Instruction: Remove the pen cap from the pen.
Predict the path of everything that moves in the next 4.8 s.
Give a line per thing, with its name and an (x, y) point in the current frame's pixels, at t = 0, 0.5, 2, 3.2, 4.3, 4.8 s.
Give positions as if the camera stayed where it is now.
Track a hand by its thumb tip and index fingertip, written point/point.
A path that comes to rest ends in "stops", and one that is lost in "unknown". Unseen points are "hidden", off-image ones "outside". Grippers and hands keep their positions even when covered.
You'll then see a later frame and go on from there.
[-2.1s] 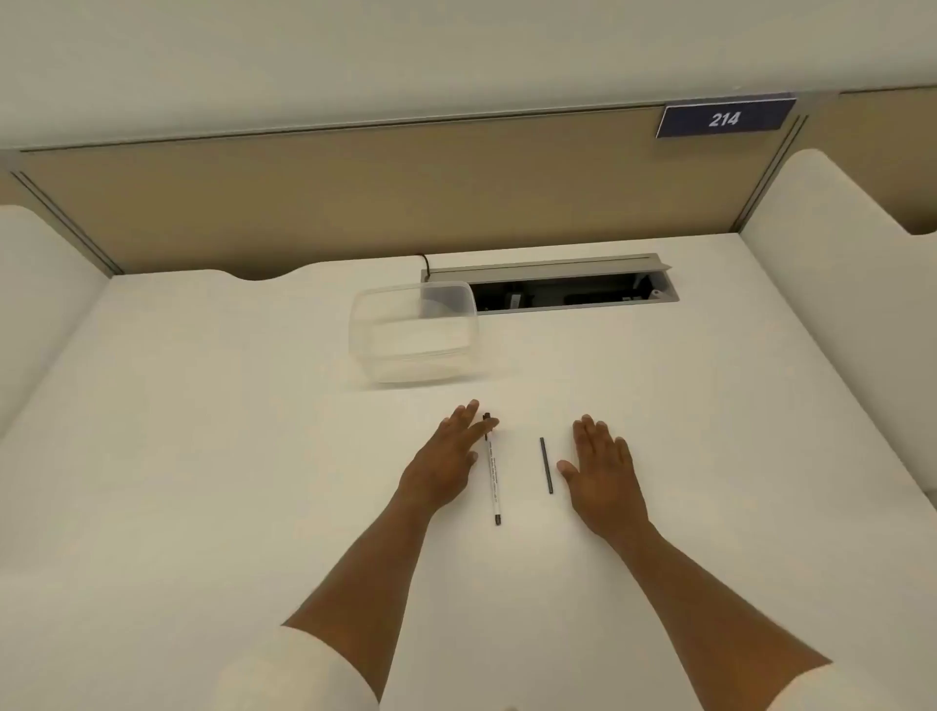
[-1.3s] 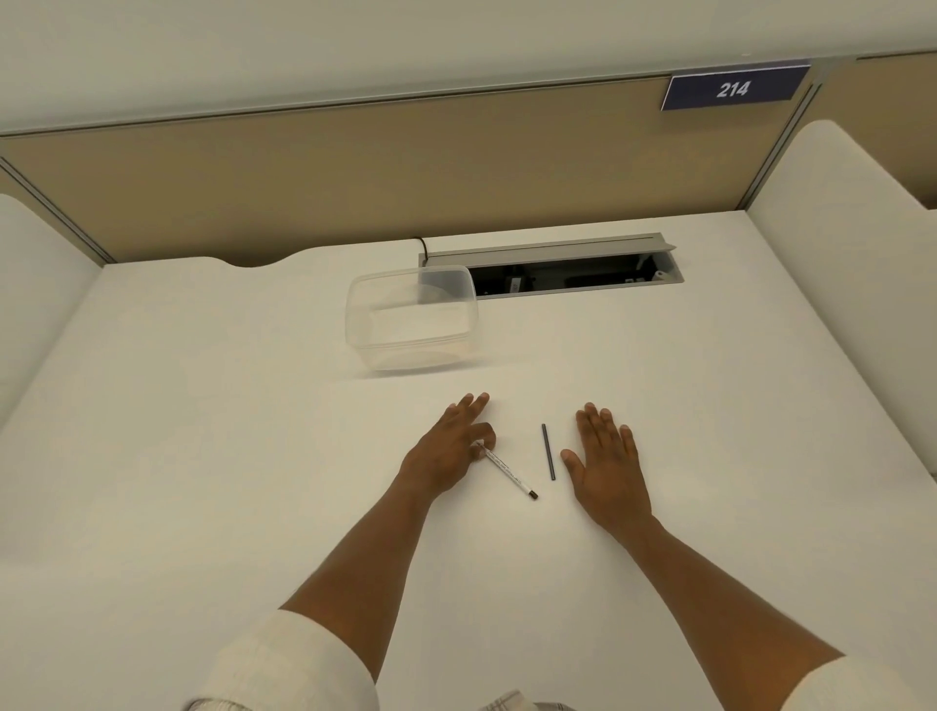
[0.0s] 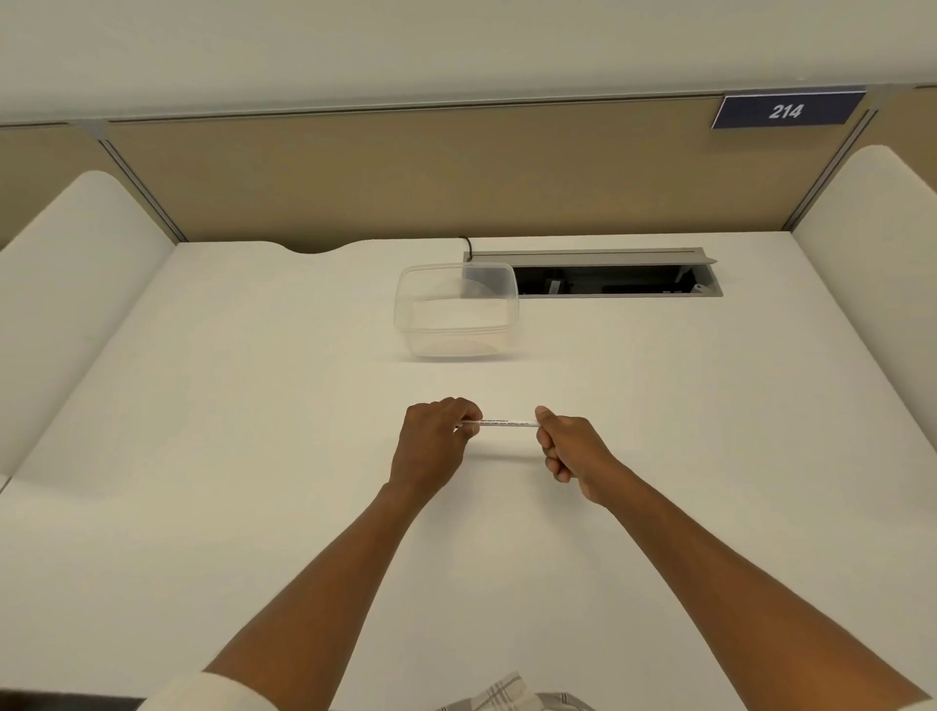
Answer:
white pen with black tip cover: (486, 424) (487, 428) (479, 418) (468, 445) (470, 442) (476, 435)
short black pen end cap: hidden hidden (527, 416) (522, 446) hidden (525, 436)
left hand: (470, 424)/(475, 422) (475, 430)/(476, 433) (460, 415)/(465, 428) (450, 440)/(454, 451) (451, 438)/(455, 449) (457, 432)/(461, 443)
right hand: (541, 408)/(547, 443) (533, 415)/(547, 438) (528, 406)/(528, 437) (520, 450)/(522, 450) (519, 438)/(521, 448) (525, 420)/(526, 445)

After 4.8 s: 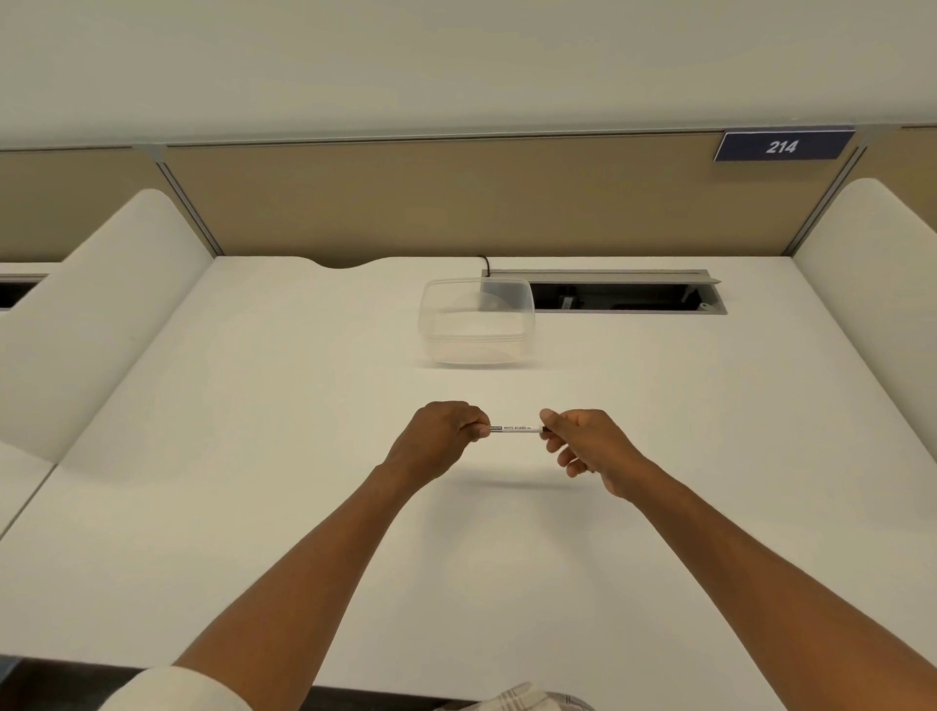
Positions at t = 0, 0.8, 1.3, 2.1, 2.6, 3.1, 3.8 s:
white pen with black tip cover: (498, 428) (497, 415) (500, 414) (498, 409) (500, 405) (504, 398) (457, 381)
short black pen end cap: (543, 430) (544, 414) hidden hidden hidden hidden (586, 362)
left hand: (480, 426)/(483, 436) (480, 412)/(484, 423) (487, 414)/(486, 423) (488, 409)/(483, 422) (490, 403)/(486, 421) (496, 396)/(488, 410) (445, 384)/(444, 401)
right hand: (543, 416)/(543, 439) (543, 402)/(542, 430) (542, 409)/(544, 430) (539, 401)/(541, 420) (546, 400)/(545, 410) (543, 383)/(550, 425) (599, 357)/(593, 383)

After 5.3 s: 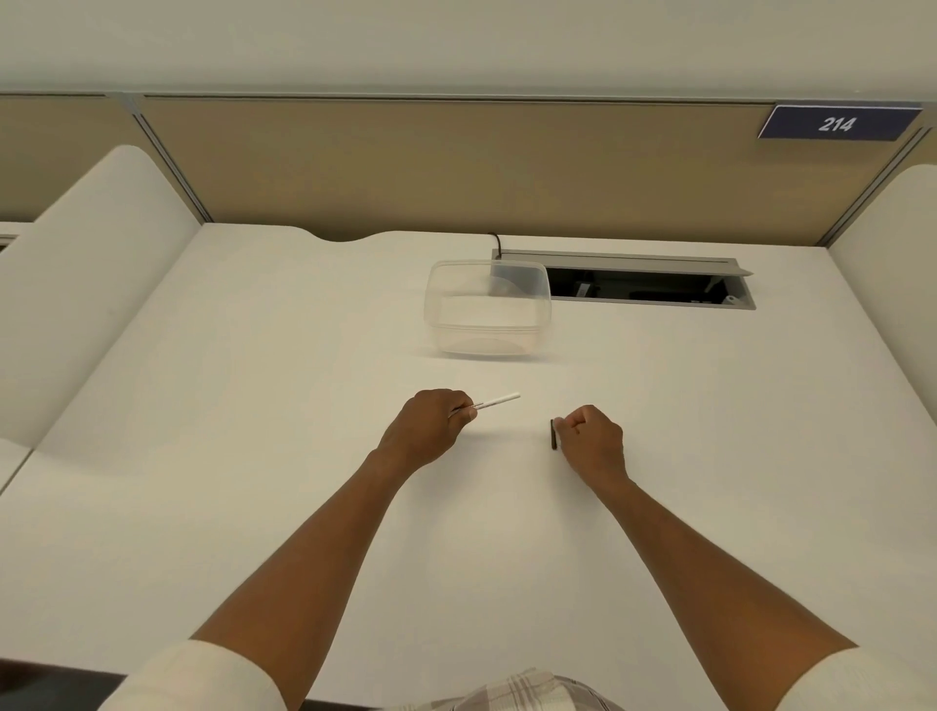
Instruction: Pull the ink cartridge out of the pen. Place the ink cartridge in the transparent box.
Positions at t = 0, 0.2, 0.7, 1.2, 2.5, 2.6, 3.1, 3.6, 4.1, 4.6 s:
white pen with black tip cover: (476, 406) (480, 411) (474, 414) (530, 377) (524, 407) (527, 408) (527, 407) (523, 403) (520, 401) (531, 376)
left hand: (469, 409)/(466, 422) (471, 413)/(468, 425) (473, 419)/(476, 394) (459, 447)/(442, 405) (459, 448)/(441, 405) (459, 448)/(441, 405) (459, 446)/(442, 405) (496, 462)/(485, 458) (497, 456)/(489, 458) (481, 466)/(474, 469)
right hand: (561, 422)/(568, 432) (553, 404)/(554, 419) (520, 421)/(512, 437) (515, 411)/(515, 413) (505, 439)/(502, 432) (503, 439)/(502, 432) (505, 440)/(502, 436) (503, 439)/(508, 435) (501, 439)/(509, 434) (511, 410)/(521, 399)

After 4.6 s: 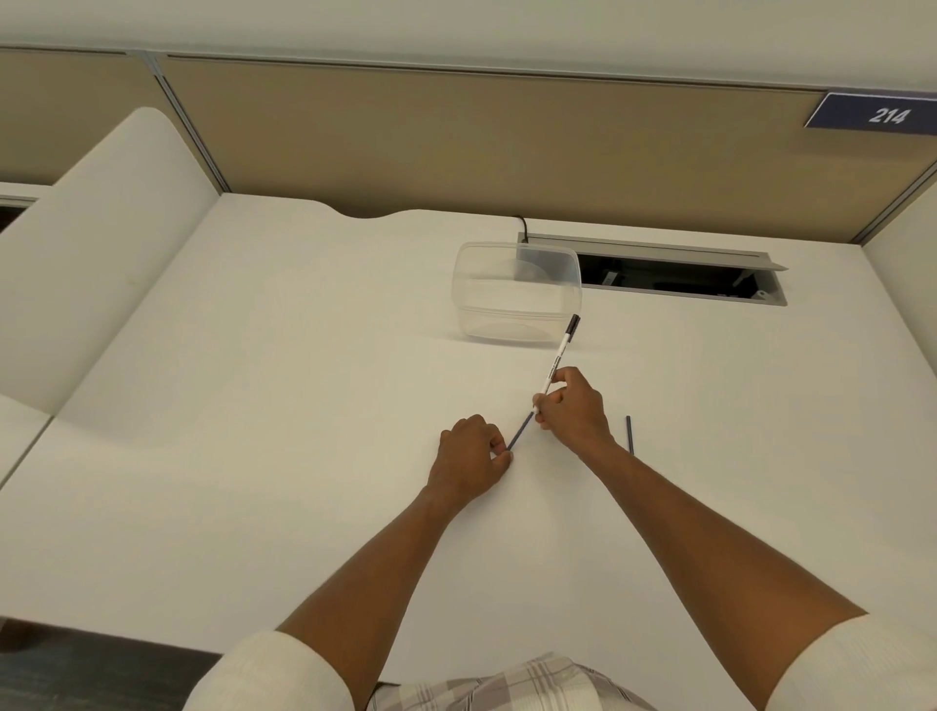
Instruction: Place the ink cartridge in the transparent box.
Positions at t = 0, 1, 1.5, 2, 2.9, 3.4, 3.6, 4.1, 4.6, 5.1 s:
white pen with black tip cover: (555, 364) (534, 422) (539, 425) stops
blue ink cartridge: (520, 431) (493, 427) (493, 419) (498, 419) (520, 305) (514, 290) (510, 291) (507, 302) stops
left hand: (506, 452)/(499, 455) (478, 448)/(471, 452) (473, 437)/(468, 441) (479, 422)/(479, 421) (481, 393)/(466, 353) stops
right hand: (539, 398)/(549, 386) (537, 455)/(545, 443) (527, 432)/(543, 423) (516, 414)/(510, 417) (545, 309)/(542, 313) (532, 289)/(533, 289) (529, 290)/(530, 288) (528, 299)/(526, 297) stops

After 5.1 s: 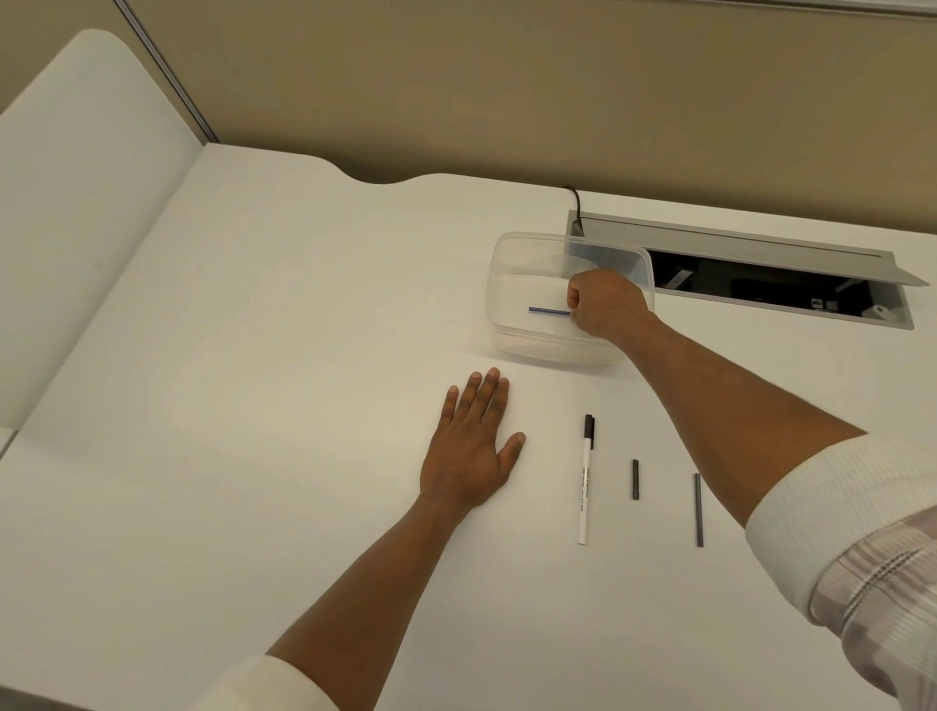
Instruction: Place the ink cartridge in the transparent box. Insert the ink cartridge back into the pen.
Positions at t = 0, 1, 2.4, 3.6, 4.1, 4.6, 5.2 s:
white pen with black tip cover: (586, 479) (586, 479) (586, 479) (575, 477) (553, 486) (540, 477) (547, 472)
dark blue ink cartridge: (698, 510) (698, 510) (698, 510) (698, 510) (701, 508) (692, 506) (650, 503)
left hand: (516, 430)/(498, 378) (515, 432)/(497, 380) (515, 559)/(512, 499) (572, 503)/(589, 496) (558, 498)/(564, 496) (548, 490)/(549, 484) (547, 490)/(560, 489)
right hand: (579, 313)/(574, 307) (601, 283)/(595, 280) (650, 595)/(638, 563) (745, 571)/(737, 574) (712, 527)/(722, 529) (720, 524)/(719, 523) (685, 522)/(682, 533)

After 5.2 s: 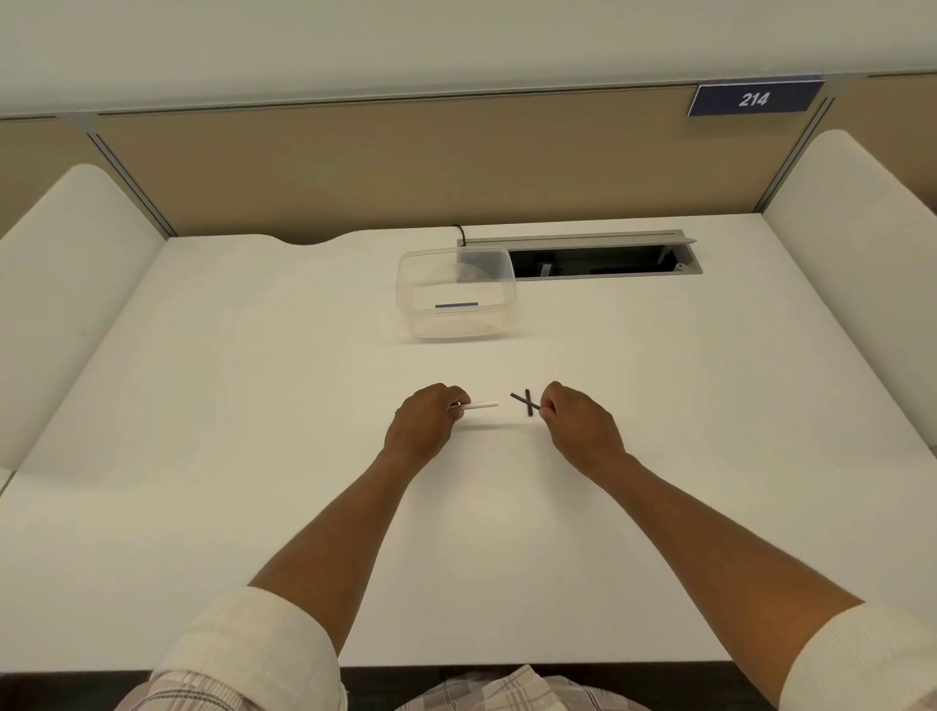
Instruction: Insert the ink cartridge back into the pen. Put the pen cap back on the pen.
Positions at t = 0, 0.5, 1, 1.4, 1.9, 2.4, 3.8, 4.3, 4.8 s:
white pen with black tip cover: (460, 406) (459, 411) (468, 416) (466, 413) (465, 409) (458, 392) (452, 378) (453, 380) (458, 393)
short black pen end cap: (529, 402) (529, 402) (529, 402) (529, 402) (529, 402) (529, 402) (526, 400) (511, 369) (503, 384)
left hand: (456, 409)/(465, 408) (455, 414)/(467, 413) (464, 418)/(475, 416) (463, 415)/(472, 415) (466, 413)/(473, 412) (455, 398)/(461, 393) (450, 384)/(455, 380) (449, 388)/(454, 384) (455, 399)/(461, 396)
right hand: (552, 406)/(552, 414) (540, 418)/(541, 425) (546, 415)/(540, 419) (544, 412)/(538, 401) (550, 404)/(538, 394) (556, 399)/(548, 393) (536, 404)/(541, 403) (527, 377)/(525, 380) (520, 388)/(515, 389)

